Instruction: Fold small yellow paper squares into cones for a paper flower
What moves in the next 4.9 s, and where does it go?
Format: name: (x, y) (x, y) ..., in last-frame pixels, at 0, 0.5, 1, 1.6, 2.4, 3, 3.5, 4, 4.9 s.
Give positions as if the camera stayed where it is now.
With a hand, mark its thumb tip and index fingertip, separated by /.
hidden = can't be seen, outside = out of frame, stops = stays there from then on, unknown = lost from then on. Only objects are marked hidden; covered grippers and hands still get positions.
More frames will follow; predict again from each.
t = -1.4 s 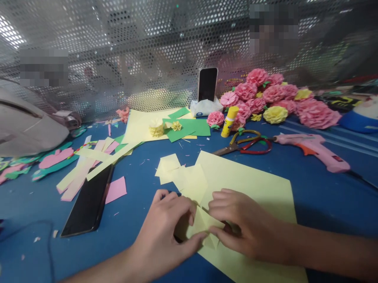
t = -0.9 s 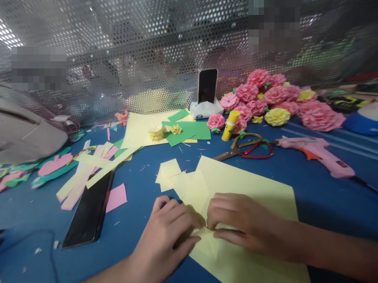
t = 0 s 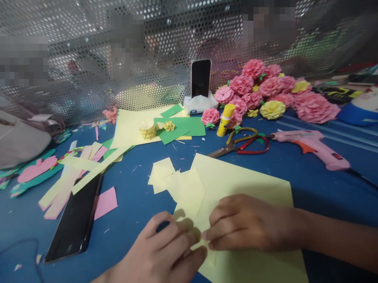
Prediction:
yellow paper square folded into a cone: (206, 247) (208, 249) (211, 252) (204, 246) (201, 236) (203, 239) (201, 244) (206, 243) (205, 237)
left hand: (203, 250)/(204, 250) (203, 259)/(205, 256) (197, 258)/(205, 249) (183, 266)/(195, 260) (198, 270)/(201, 246) (201, 278)/(198, 256) outside/(205, 263) (200, 274)/(209, 255) (192, 252)/(199, 242)
right hand: (221, 246)/(209, 245) (221, 245)/(210, 246) (223, 253)/(209, 246) (234, 240)/(222, 238) (208, 227)/(223, 234) (207, 249)/(209, 232) (207, 245)/(215, 239) (212, 243)/(210, 240) (213, 231)/(206, 229)

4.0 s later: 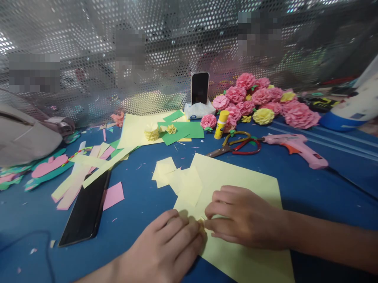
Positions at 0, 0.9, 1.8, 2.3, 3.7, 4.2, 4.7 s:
left hand: (198, 246)/(206, 235) (191, 231)/(197, 226) (203, 244)/(202, 232) (204, 250)/(203, 236) (193, 245)/(195, 229) (208, 271)/(214, 254) (205, 255)/(205, 227)
right hand: (208, 227)/(207, 225) (209, 216)/(204, 216) (210, 215)/(205, 219) (207, 217)/(203, 223) (229, 255)/(223, 256) (208, 221)/(203, 224) (209, 213)/(210, 222)

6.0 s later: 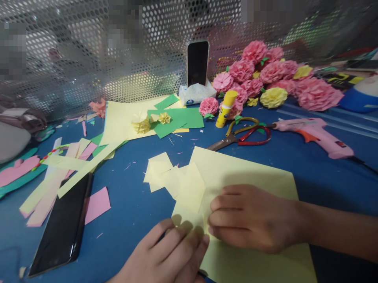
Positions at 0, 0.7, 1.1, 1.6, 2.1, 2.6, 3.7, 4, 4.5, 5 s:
yellow paper square folded into a cone: (207, 228) (210, 232) (217, 234) (214, 229) (214, 225) (215, 228) (217, 226) (216, 225) (216, 224) (216, 220)
left hand: (210, 279)/(207, 239) (211, 272)/(211, 238) (201, 277)/(209, 243) (205, 280)/(213, 236) (207, 276)/(214, 236) (205, 273)/(214, 240) (208, 271)/(218, 239) (208, 269)/(217, 238) stops
right hand: (219, 230)/(222, 234) (231, 234)/(224, 234) (219, 258)/(220, 229) (214, 226)/(220, 226) (214, 221)/(218, 223) (214, 233)/(219, 232) (216, 227)/(215, 228) (216, 224)/(218, 226) (218, 224)/(217, 225) (216, 214)/(219, 217)

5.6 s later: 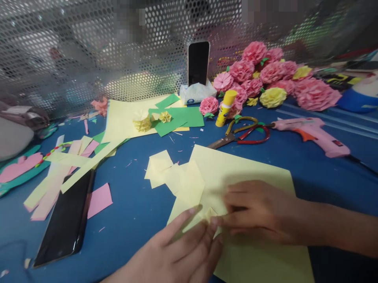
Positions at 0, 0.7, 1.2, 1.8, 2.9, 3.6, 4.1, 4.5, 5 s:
yellow paper square folded into a cone: (211, 215) (214, 217) (214, 215) (210, 220) (213, 228) (208, 222) (210, 229) (206, 228) (212, 230)
left hand: (206, 259)/(222, 241) (211, 261)/(223, 245) (208, 260)/(224, 246) (212, 243)/(196, 224) (207, 228)/(200, 242) (207, 249)/(207, 237) (201, 229)/(196, 233) (200, 233)/(201, 225) (204, 236)/(205, 226)
right hand: (229, 229)/(214, 223) (216, 205)/(208, 205) (214, 210)/(214, 211) (215, 215)/(219, 219) (220, 225)/(216, 227) (208, 217)/(210, 221) (217, 220)/(218, 225) (220, 228)/(217, 231) unknown

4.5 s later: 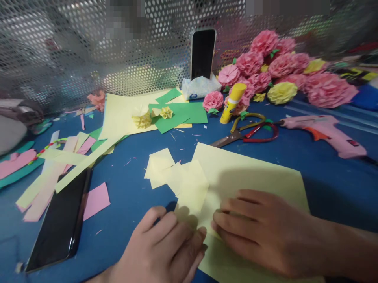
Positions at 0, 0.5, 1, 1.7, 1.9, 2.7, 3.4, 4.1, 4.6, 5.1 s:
yellow paper square folded into a cone: (211, 233) (217, 236) (223, 236) (221, 224) (219, 222) (217, 224) (218, 221) (222, 222) (222, 223) (222, 220)
left hand: (204, 240)/(205, 231) (209, 243)/(209, 232) (209, 244)/(215, 230) (215, 259)/(221, 233) (215, 259)/(219, 232) (218, 263)/(222, 235) (217, 254)/(223, 233) (220, 265)/(226, 233) (220, 263)/(225, 230) (219, 269)/(225, 234)

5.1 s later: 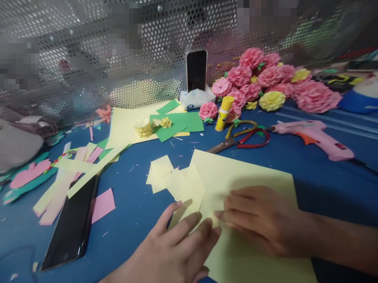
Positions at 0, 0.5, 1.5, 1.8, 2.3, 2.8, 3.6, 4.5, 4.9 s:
yellow paper square folded into a cone: (216, 220) (218, 197) stops
small yellow paper square: (192, 186) (192, 166) (218, 214) (216, 222) (212, 233) (213, 242) (213, 249) stops
small yellow paper square: hidden (187, 162) (213, 174) stops
left hand: (214, 267)/(220, 234) (192, 194)/(205, 178) (222, 247)/(230, 243) (200, 224)/(217, 234) (200, 213)/(202, 227) (200, 246)/(208, 243) (205, 251)/(212, 249) (205, 254)/(212, 253) (207, 252)/(210, 254)
right hand: (232, 218)/(224, 223) (232, 192)/(225, 204) (228, 212)/(209, 192) (222, 222)/(211, 209) (226, 229)/(219, 228) (235, 261)/(227, 247) (234, 257)/(228, 260) (235, 259)/(232, 261) (238, 258)/(232, 261)

